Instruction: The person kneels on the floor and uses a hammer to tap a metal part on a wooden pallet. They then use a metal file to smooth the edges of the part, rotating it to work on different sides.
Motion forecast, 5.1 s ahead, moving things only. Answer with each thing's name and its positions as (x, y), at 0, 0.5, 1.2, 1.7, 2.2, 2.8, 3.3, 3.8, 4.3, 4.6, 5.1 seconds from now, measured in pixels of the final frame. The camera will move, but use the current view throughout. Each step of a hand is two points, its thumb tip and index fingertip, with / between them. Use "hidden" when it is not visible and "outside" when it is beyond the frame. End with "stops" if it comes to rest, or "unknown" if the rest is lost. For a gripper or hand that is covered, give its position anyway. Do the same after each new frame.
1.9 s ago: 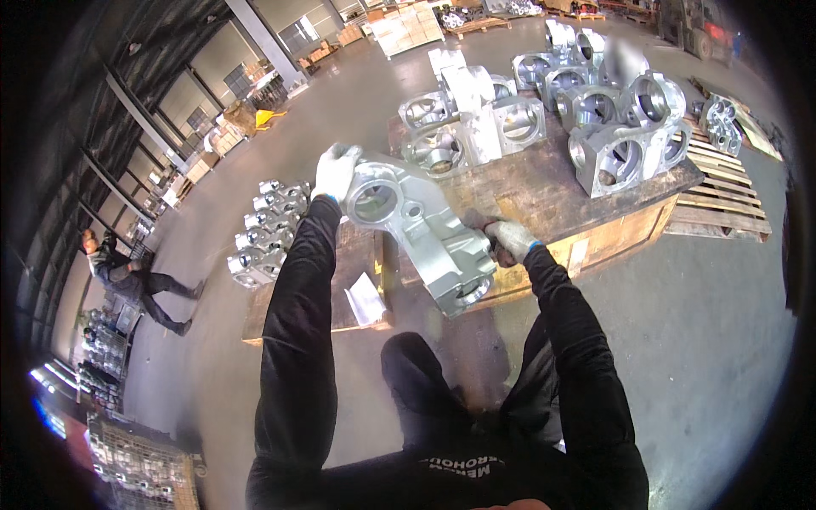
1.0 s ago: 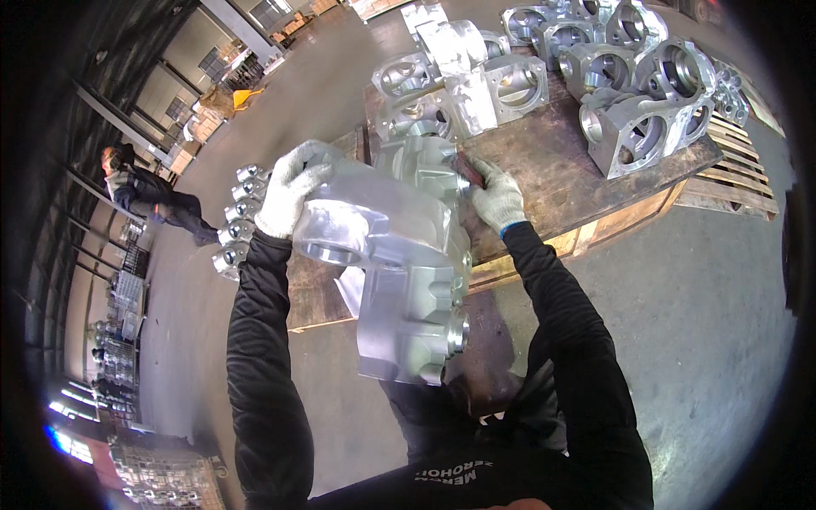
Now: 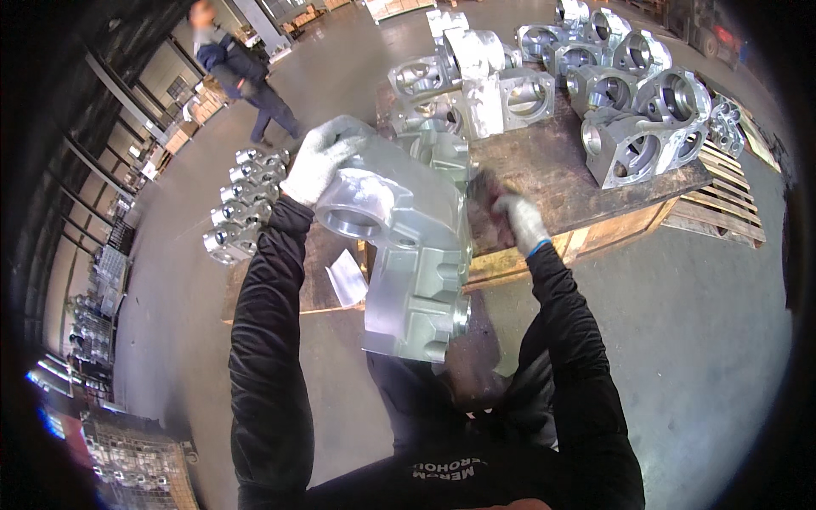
silver metal casting with round bores: (405, 227) (410, 230) (422, 233) (394, 220) (397, 196) (448, 236) (447, 252) (331, 283) (222, 274) (211, 292) (219, 276)
maroon abrasive pad: (492, 201) (484, 255) (603, 363) hidden hidden (564, 405) stops
left hand: (361, 144)/(367, 135) (360, 143)/(367, 132) (368, 130)/(381, 102) (374, 134)/(378, 116) (385, 152)/(388, 143) (234, 287)/(245, 277) (201, 396)/(207, 396) (197, 299)/(204, 298) (221, 275)/(233, 289) (207, 289)/(216, 301) (209, 268)/(216, 279)
right hand: (499, 206)/(494, 201) (488, 255)/(488, 235) (595, 356)/(599, 366) (606, 282)/(617, 272) (427, 234)/(392, 266) (459, 243)/(472, 239) (458, 243)/(475, 235) (347, 277)/(362, 281) (222, 256)/(229, 265) (212, 291)/(226, 287) (232, 269)/(234, 276)

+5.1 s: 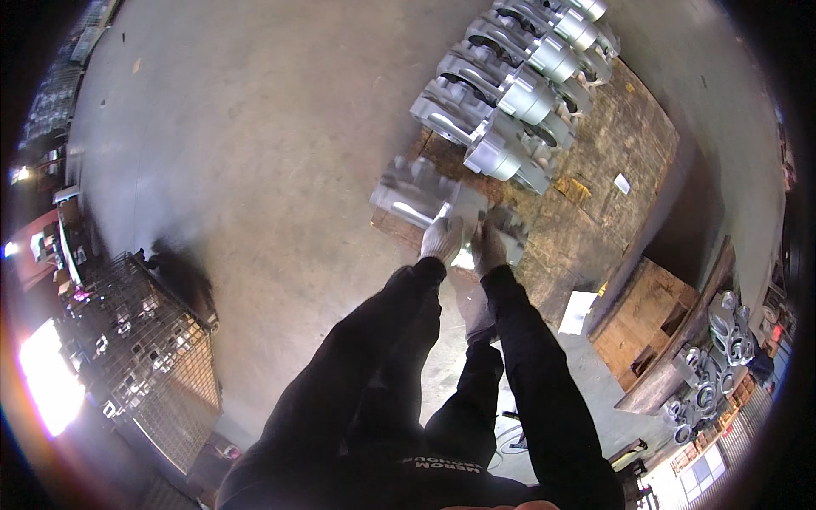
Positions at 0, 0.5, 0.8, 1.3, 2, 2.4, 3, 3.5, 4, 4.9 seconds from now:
silver metal casting with round bores: (451, 212) (461, 188) (458, 184) (460, 193) (472, 194) stops
silver metal casting with round bores: (697, 379) (697, 379) (697, 379) (697, 379) (697, 379) (697, 379) (697, 379) (697, 379) (697, 379) (666, 387)
left hand: (459, 215)/(450, 224) (469, 186)/(458, 195) (462, 189)/(452, 197) (446, 191)/(440, 190) (394, 355)/(391, 356) (521, 401)/(511, 396) (624, 370)/(617, 363) (667, 372)/(671, 350) (679, 354)/(687, 349) (635, 388)/(645, 378)
right hand: (486, 220)/(473, 217) (490, 193)/(480, 196) (481, 196)/(475, 201) (508, 219)/(491, 225) (547, 422)/(536, 421) (527, 456)/(521, 452) (564, 472)/(560, 467) (615, 424)/(610, 421) (591, 403)/(589, 400) (607, 445)/(608, 441)

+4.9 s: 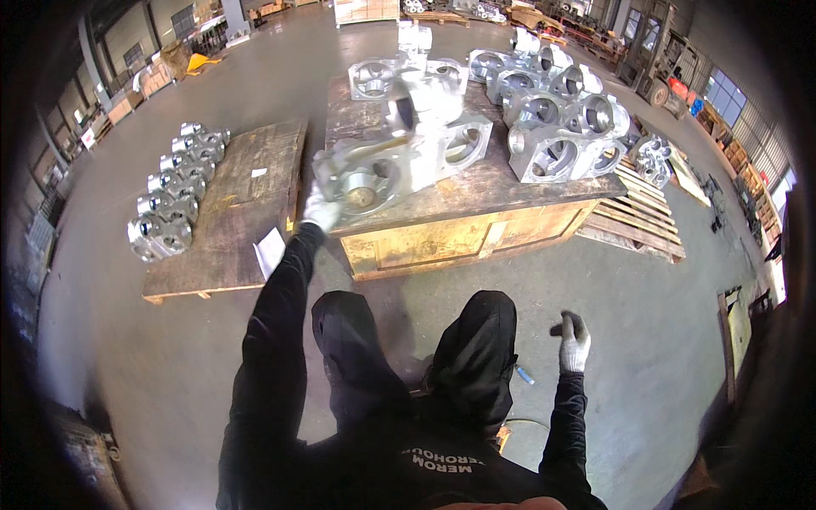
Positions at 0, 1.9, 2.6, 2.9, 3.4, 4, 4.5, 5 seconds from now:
ball-peen hammer: hidden (462, 415) (458, 417) (465, 418) (532, 361) (466, 278) (486, 294) (468, 261)
long flat metal file: hidden (476, 389) (466, 393) (489, 377) (540, 336) (455, 249) (436, 222) (433, 204)
left hand: (346, 200)/(328, 181) (402, 88)/(398, 82) (402, 96)/(394, 89) (438, 113)/(432, 107) (450, 206)/(451, 187) (436, 242)/(467, 262) (452, 210)/(455, 235) (446, 172)/(455, 188)
right hand: (564, 318)/(560, 314) (473, 418)/(479, 415) (457, 420)/(463, 416) (461, 424)/(470, 419) (520, 360)/(527, 359) (460, 285)/(444, 290) (470, 299)/(461, 288) (452, 269)/(460, 256)

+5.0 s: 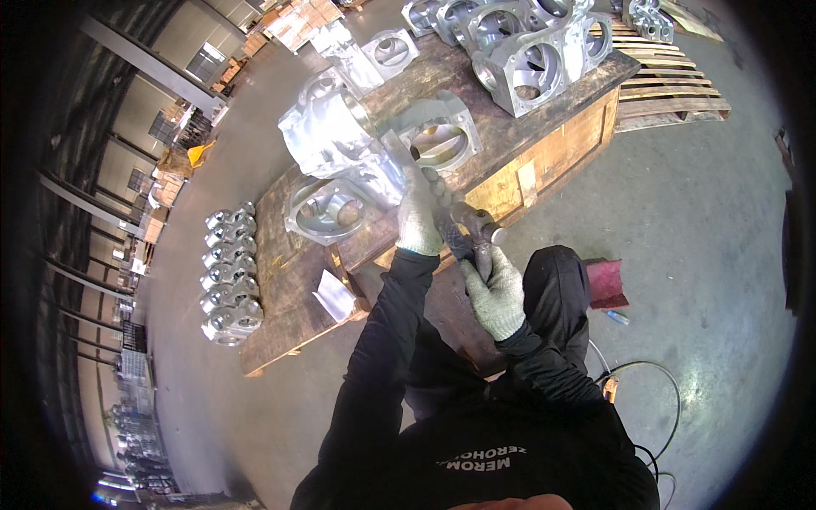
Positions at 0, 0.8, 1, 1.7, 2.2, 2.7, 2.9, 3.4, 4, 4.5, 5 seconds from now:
ball-peen hammer: (482, 249) (515, 272) (542, 348) (509, 332) (517, 344) (514, 298) (520, 353) (528, 360) (504, 296) (509, 323) (522, 305)
long flat metal file: (427, 198) (432, 196) (429, 196) (423, 192) (421, 189) (422, 183) (420, 185) (423, 190) (422, 190) (418, 176) (438, 183)
left hand: (410, 166)/(431, 176) (415, 179)/(440, 191) (412, 175)/(436, 186) (409, 171)/(431, 184) (407, 166)/(430, 180) (410, 162)/(431, 175) (410, 162)/(429, 175) (413, 167)/(434, 183) (411, 164)/(435, 179) (410, 153)/(430, 161) (448, 165)/(449, 170)
right hand: (465, 267)/(472, 246) (495, 290)/(505, 280) (499, 333)/(511, 320) (480, 314)/(492, 305) (490, 298)/(498, 297) (492, 295)/(502, 288) (493, 314)/(498, 306) (508, 339)/(514, 324) (491, 284)/(504, 281) (491, 302)/(516, 291) (503, 297)/(528, 288)

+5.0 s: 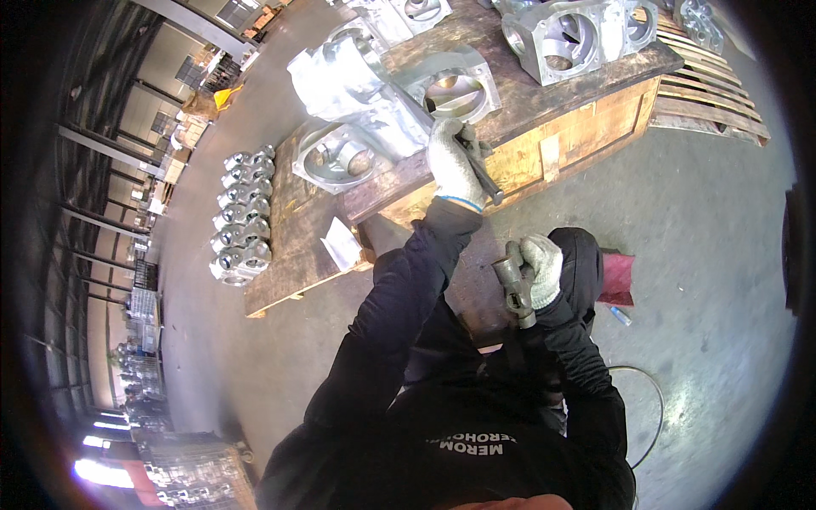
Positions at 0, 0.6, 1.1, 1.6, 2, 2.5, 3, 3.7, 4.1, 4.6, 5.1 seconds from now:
ball-peen hammer: (518, 280) (625, 304) (674, 319) (665, 339) (676, 325) (662, 319) (566, 235) (549, 247) (533, 309) (527, 230) (518, 321)
long flat metal file: (449, 140) (458, 120) (461, 117) (465, 117) (463, 119) (463, 122) (452, 142) (437, 147) stops
left hand: (458, 122)/(458, 126) (440, 86)/(447, 84) (438, 83)/(448, 85) (442, 85)/(453, 85) (444, 83)/(452, 80) (442, 87)/(451, 84) (443, 106)/(450, 113) (406, 120)/(456, 129) (403, 119)/(452, 127) (401, 113)/(446, 123) (406, 112)/(445, 123)
right hand: (499, 269)/(528, 264) (582, 256)/(568, 266) (640, 253)/(617, 284) (629, 261)/(599, 280) (665, 263)/(630, 292) (617, 252)/(596, 276) (529, 224)/(529, 245) (525, 246)/(540, 233) (533, 275)/(538, 266) (528, 236)/(533, 225) (520, 280)/(527, 279)

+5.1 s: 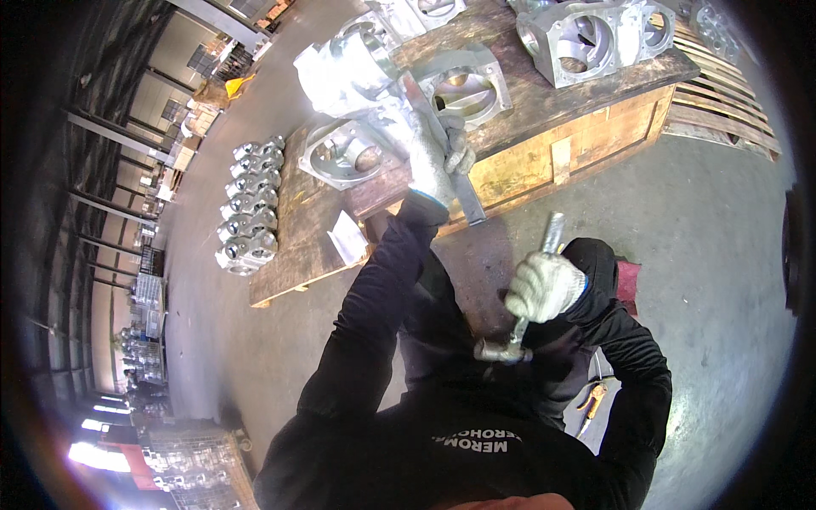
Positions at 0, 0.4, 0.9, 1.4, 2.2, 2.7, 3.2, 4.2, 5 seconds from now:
ball-peen hammer: (520, 328) (518, 321) (535, 234) (558, 178) (543, 134) (574, 103) (651, 122) (680, 140) (622, 171)
long flat metal file: (442, 148) (439, 131) (492, 183) (502, 152) (489, 131) (504, 110) (515, 99) (506, 102) (504, 112)
left hand: (415, 110)/(455, 123) (413, 94)/(451, 102) (482, 153)/(507, 166) (482, 139)/(497, 141) (480, 117)/(496, 118) (508, 125)/(488, 99) (561, 107)/(546, 99) (545, 115)/(536, 98) (540, 128)/(529, 113)
right hand: (525, 286)/(531, 286) (527, 288)/(533, 280) (501, 246)/(505, 225) (525, 187)/(518, 188) (523, 138)/(530, 165) (550, 108)/(545, 123) (642, 109)/(631, 130) (648, 122)/(644, 153) (581, 141)/(580, 169)

